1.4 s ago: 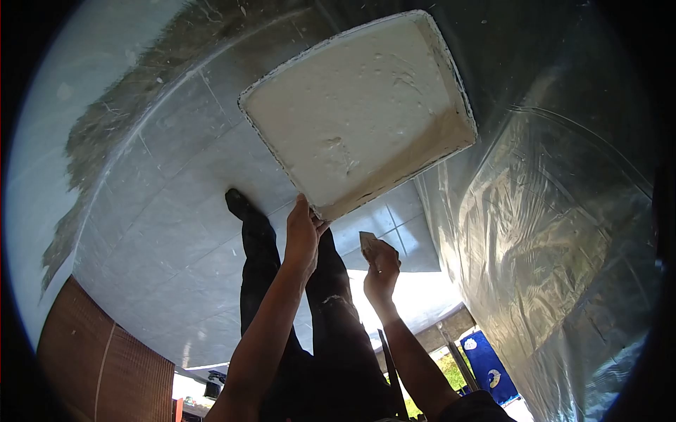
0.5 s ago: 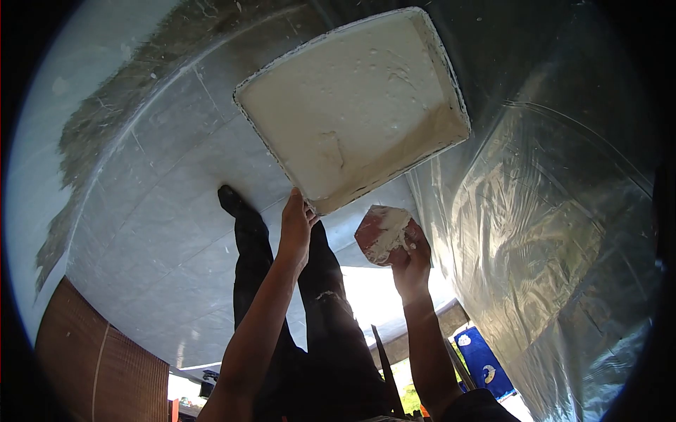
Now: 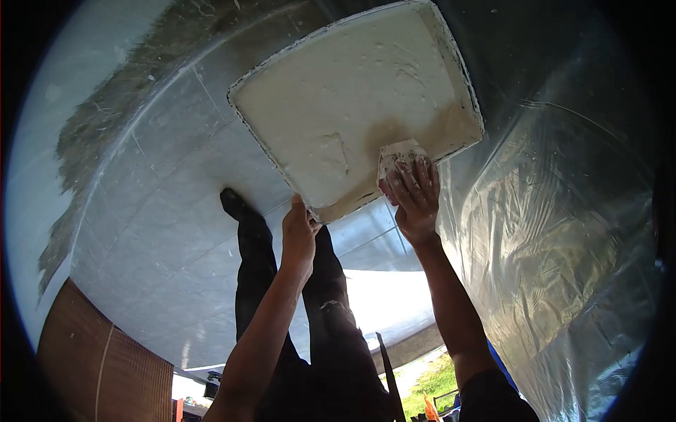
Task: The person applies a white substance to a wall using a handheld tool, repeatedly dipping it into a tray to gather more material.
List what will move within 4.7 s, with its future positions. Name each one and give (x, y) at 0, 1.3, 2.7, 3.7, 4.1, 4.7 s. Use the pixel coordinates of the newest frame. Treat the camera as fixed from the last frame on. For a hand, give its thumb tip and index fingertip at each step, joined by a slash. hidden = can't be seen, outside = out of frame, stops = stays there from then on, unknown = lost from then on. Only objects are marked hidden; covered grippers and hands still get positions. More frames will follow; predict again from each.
red plaster-smeared scraper: (402, 169) (380, 246) (405, 227) (402, 193) (397, 188) (393, 189)
left hand: (293, 195)/(320, 195) (298, 194)/(315, 188) (382, 233)/(388, 234) (336, 215)/(349, 219) (303, 199)/(324, 196) (293, 194)/(318, 189)
right hand: (400, 188)/(390, 171) (395, 256)/(395, 236) (411, 235)/(436, 195) (375, 207)/(437, 174) (365, 199)/(427, 169) (363, 196)/(421, 170)

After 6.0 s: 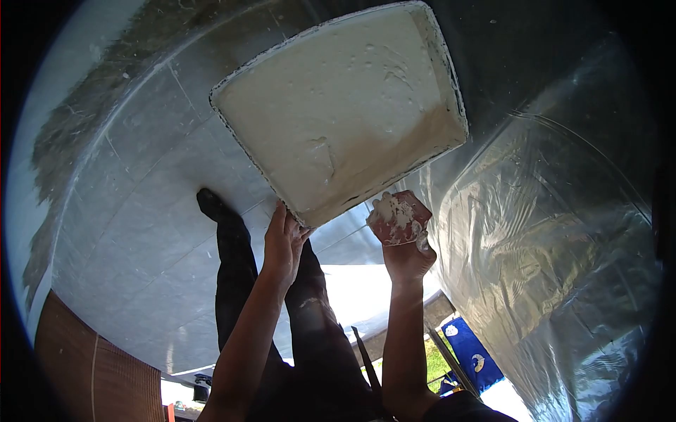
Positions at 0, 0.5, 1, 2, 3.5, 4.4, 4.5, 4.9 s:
red plaster-smeared scraper: (398, 218) (399, 213) (398, 209) (390, 194) (416, 227) (396, 190) (411, 181) (393, 153)
left hand: (278, 201)/(301, 194) (274, 199)/(295, 191) (274, 199)/(291, 189) (273, 199)/(291, 188) (270, 197)/(296, 188) (269, 198)/(299, 193) (264, 198)/(297, 193) (273, 204)/(304, 200)
right hand: (426, 240)/(407, 191) (425, 238)/(412, 194) (427, 226)/(411, 189) (413, 201)/(401, 173) (436, 230)/(423, 204) (407, 200)/(411, 185) (424, 186)/(426, 169) (403, 146)/(396, 137)

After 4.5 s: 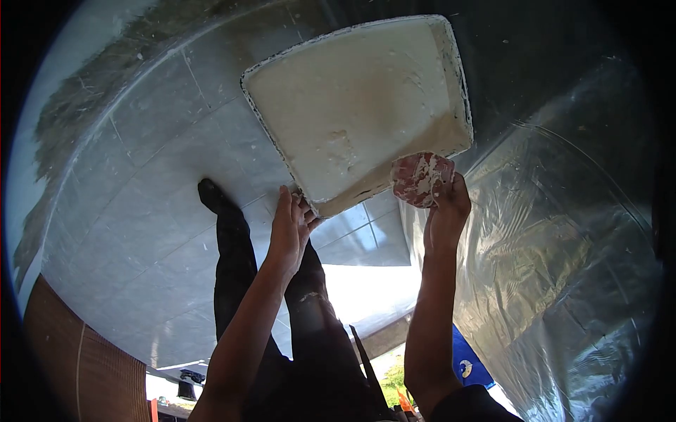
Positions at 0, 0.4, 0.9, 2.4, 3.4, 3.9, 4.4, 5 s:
red plaster-smeared scraper: (421, 179) (406, 152) (372, 177) (333, 203) (355, 174) (512, 258) hidden hidden
left hand: (281, 185)/(310, 185) (289, 193)/(317, 191) (284, 192)/(313, 186) (274, 198)/(316, 190) (284, 213)/(317, 204) (385, 296)/(393, 243) unknown
right hand: (433, 184)/(436, 169) (416, 146)/(410, 137) (380, 174)/(375, 169) (338, 196)/(330, 190) (363, 174)/(353, 161) (533, 276)/(520, 205) unknown

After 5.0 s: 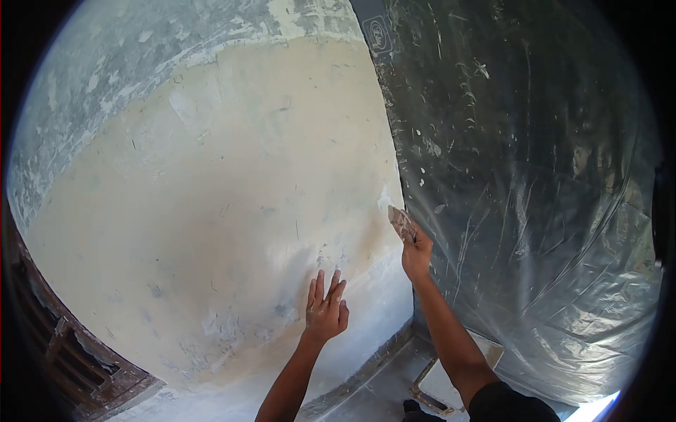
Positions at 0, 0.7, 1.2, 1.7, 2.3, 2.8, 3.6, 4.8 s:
red plaster-smeared scraper: (401, 224) (389, 191) (388, 213) (375, 220) (364, 269) (353, 261) (378, 174) (344, 244)
left hand: (341, 302)/(342, 282) (337, 295)/(340, 283) (339, 298)/(340, 284) (343, 304)/(344, 288) (340, 308)/(341, 293) (338, 309)/(335, 294) (334, 308)/(330, 293) (327, 312)/(322, 295)
right hand: (403, 233)/(401, 215) (390, 208)/(393, 183) (387, 228)/(387, 204) (373, 234)/(371, 212) (365, 277)/(365, 258) (361, 267)/(354, 248) (374, 191)/(380, 164) (347, 262)/(338, 240)

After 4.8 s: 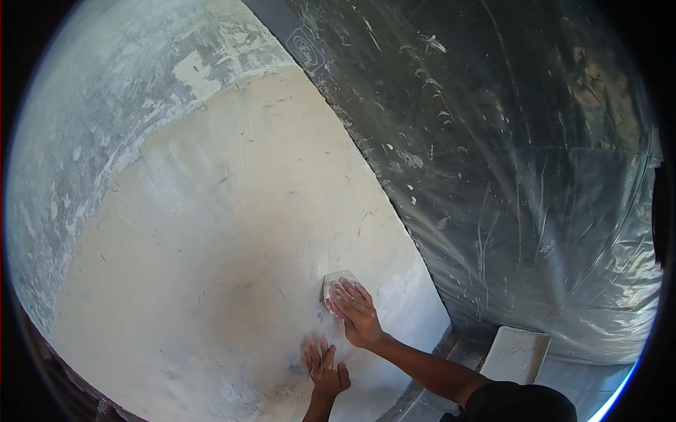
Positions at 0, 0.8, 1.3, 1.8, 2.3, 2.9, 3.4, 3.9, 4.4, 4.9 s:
red plaster-smeared scraper: (340, 294) (360, 224) (360, 241) (357, 289) (348, 363) (339, 350) (329, 327) (329, 305) (391, 388) (486, 411)
left hand: (341, 363)/(332, 347) (336, 371)/(322, 355) (330, 383)/(319, 366) (325, 384)/(313, 366) (330, 377)/(316, 361) (318, 387)/(305, 371) (314, 400)/(303, 383) (317, 412)/(308, 396) (345, 418)/(335, 402) (453, 421)/(443, 411)
right hand: (349, 312)/(332, 293) (364, 252)/(357, 223) (368, 258)/(357, 232) (368, 304)/(355, 286) (356, 373)/(340, 367) (346, 363)/(330, 355) (329, 335)/(321, 320) (334, 327)/(322, 307) (396, 394)/(393, 380) (488, 412)/(487, 404)

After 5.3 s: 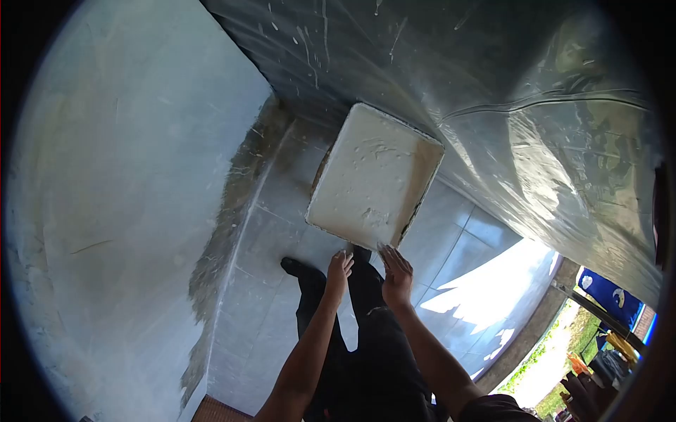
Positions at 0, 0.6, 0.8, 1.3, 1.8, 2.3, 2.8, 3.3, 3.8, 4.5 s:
red plaster-smeared scraper: (389, 257) (355, 271) (368, 273) (352, 278) (377, 237) (364, 240) (374, 237) (367, 239) (381, 237) (369, 211)
left hand: (342, 253)/(345, 250) (329, 232)/(332, 232) (327, 234)/(330, 232) (326, 232)/(331, 231) (326, 236)/(334, 235) (335, 241)/(345, 238) (335, 241)/(344, 238) (334, 241)/(344, 238) (335, 243)/(345, 240) (221, 247)/(216, 202)
right hand: (392, 268)/(385, 248) (354, 290)/(350, 269) (366, 290)/(363, 271) (353, 296)/(349, 277) (388, 243)/(381, 234) (378, 245)/(370, 237) (388, 236)/(378, 227) (381, 242)/(371, 233) (394, 234)/(385, 227) (402, 243)/(375, 164)

